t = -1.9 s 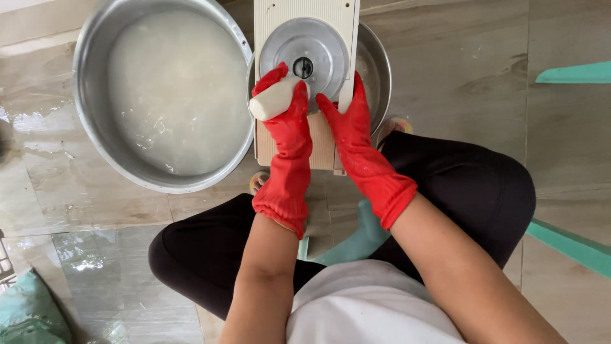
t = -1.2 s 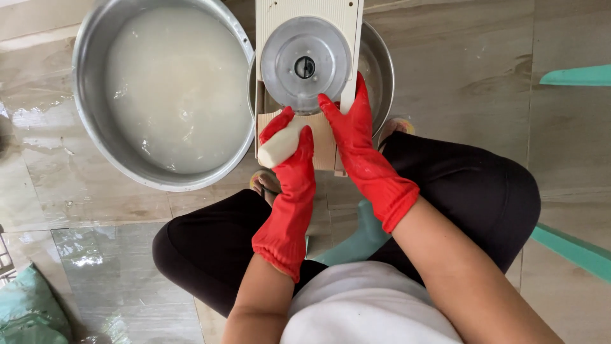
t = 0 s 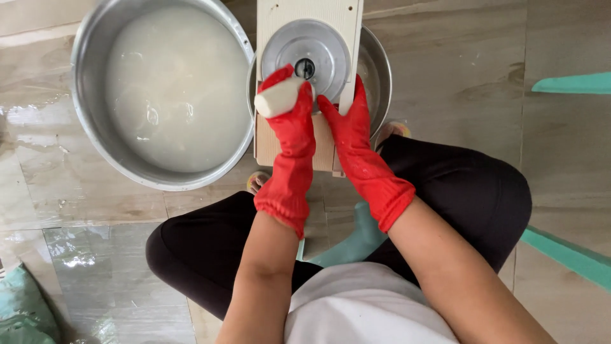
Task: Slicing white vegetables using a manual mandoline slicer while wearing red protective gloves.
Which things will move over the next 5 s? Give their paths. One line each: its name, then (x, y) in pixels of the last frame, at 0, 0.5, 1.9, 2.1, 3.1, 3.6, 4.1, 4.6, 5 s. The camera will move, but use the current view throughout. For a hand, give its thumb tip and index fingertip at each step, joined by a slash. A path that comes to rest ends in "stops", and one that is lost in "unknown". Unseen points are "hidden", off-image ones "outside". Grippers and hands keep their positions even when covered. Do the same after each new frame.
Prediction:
peeled white vegetable: (281, 97) (281, 99) (280, 94) (281, 92) (283, 143) (282, 144) (282, 141) (282, 142) (280, 132)
left hand: (308, 83)/(281, 72) (312, 85)/(285, 74) (308, 78)/(280, 69) (311, 88)/(278, 65) (307, 127)/(282, 119) (307, 127)/(283, 122) (306, 125)/(282, 120) (306, 125)/(281, 119) (305, 116)/(280, 108)

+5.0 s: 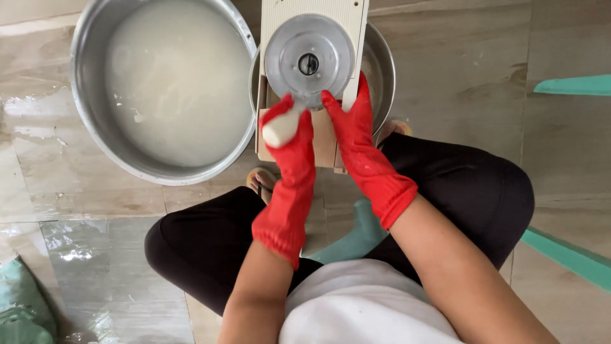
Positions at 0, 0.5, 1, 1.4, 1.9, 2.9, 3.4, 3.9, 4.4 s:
peeled white vegetable: (283, 127) (282, 123) (283, 120) (286, 87) (284, 86) (285, 85) (286, 90) (285, 100) (290, 94)
left hand: (308, 111)/(283, 103) (310, 106)/(284, 101) (313, 105)/(286, 98) (314, 71)/(286, 65) (310, 69)/(282, 62) (313, 68)/(285, 61) (313, 73)/(286, 67) (311, 85)/(284, 79) (299, 103)/(291, 71)

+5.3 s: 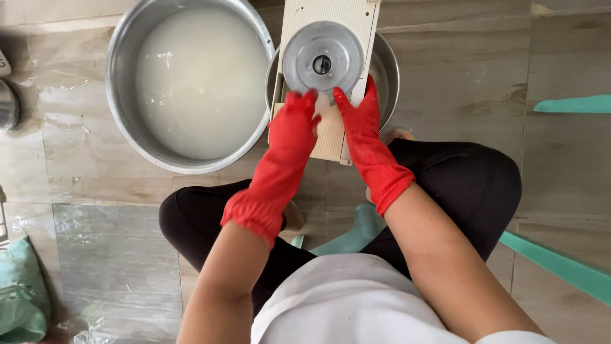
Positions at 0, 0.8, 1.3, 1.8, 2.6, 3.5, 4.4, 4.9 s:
peeled white vegetable: (317, 105) (316, 91) (318, 81) (319, 78) (314, 119) (320, 85) (316, 99) (318, 105)
left hand: (317, 116)/(314, 98) (315, 104)/(312, 77) (317, 91)/(312, 71) (319, 87)/(315, 67) (313, 135)/(312, 116) (315, 98)/(313, 72) (317, 110)/(313, 92) (318, 116)/(313, 100)

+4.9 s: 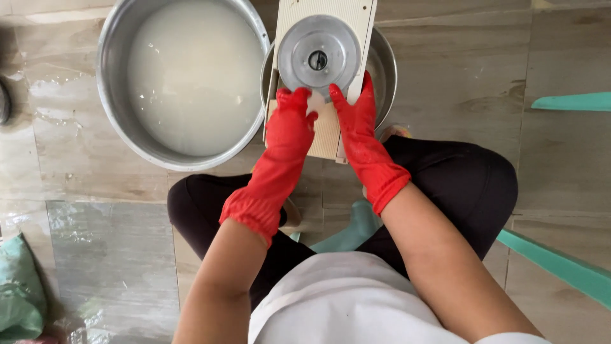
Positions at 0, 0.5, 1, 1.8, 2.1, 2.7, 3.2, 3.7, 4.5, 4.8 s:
peeled white vegetable: (313, 103) (310, 113) (310, 118) (315, 76) (310, 115) (314, 104) (311, 113) (310, 115) (316, 74) (308, 119)
left hand: (313, 114)/(309, 97) (309, 124)/(306, 108) (308, 132)/(305, 112) (316, 85)/(310, 67) (311, 128)/(306, 111) (315, 115)/(310, 100) (314, 124)/(308, 108) (312, 128)/(308, 111) (318, 84)/(312, 67) (311, 131)/(305, 114)

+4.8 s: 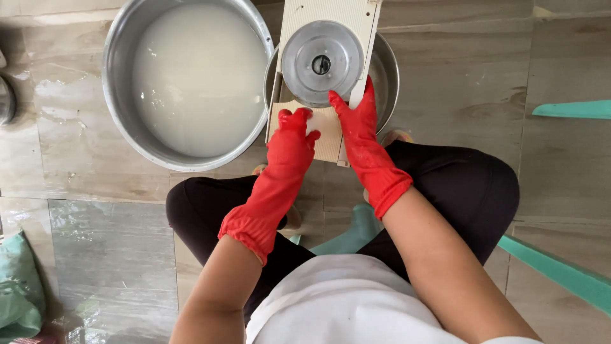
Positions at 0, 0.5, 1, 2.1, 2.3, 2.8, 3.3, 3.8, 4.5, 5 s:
peeled white vegetable: (310, 123) (312, 117) (315, 105) (314, 104) (314, 109) (313, 115) (314, 120) (313, 116) (317, 109) (313, 116)
left hand: (313, 135)/(307, 118) (315, 129)/(309, 114) (318, 116)/(311, 101) (319, 114)/(311, 100) (317, 119)/(310, 104) (317, 125)/(309, 111) (315, 131)/(308, 114) (315, 126)/(308, 111) (316, 121)/(310, 101) (312, 127)/(308, 107)

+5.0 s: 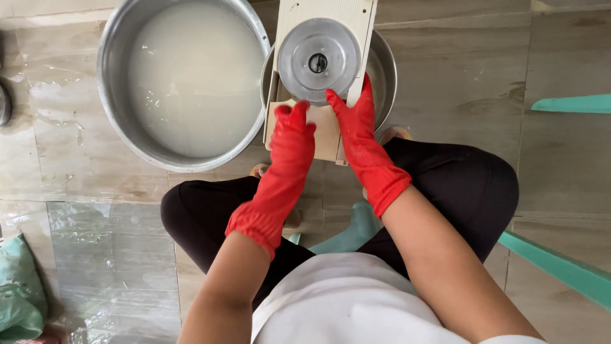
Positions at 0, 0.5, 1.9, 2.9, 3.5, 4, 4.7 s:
peeled white vegetable: (310, 116) (311, 117) (316, 79) (304, 84) (306, 99) (315, 80) (315, 107)
left hand: (309, 127)/(304, 107) (311, 129)/(306, 108) (313, 88)/(307, 67) (297, 105)/(289, 78) (304, 111)/(298, 91) (311, 92)/(305, 75) (311, 123)/(308, 107)

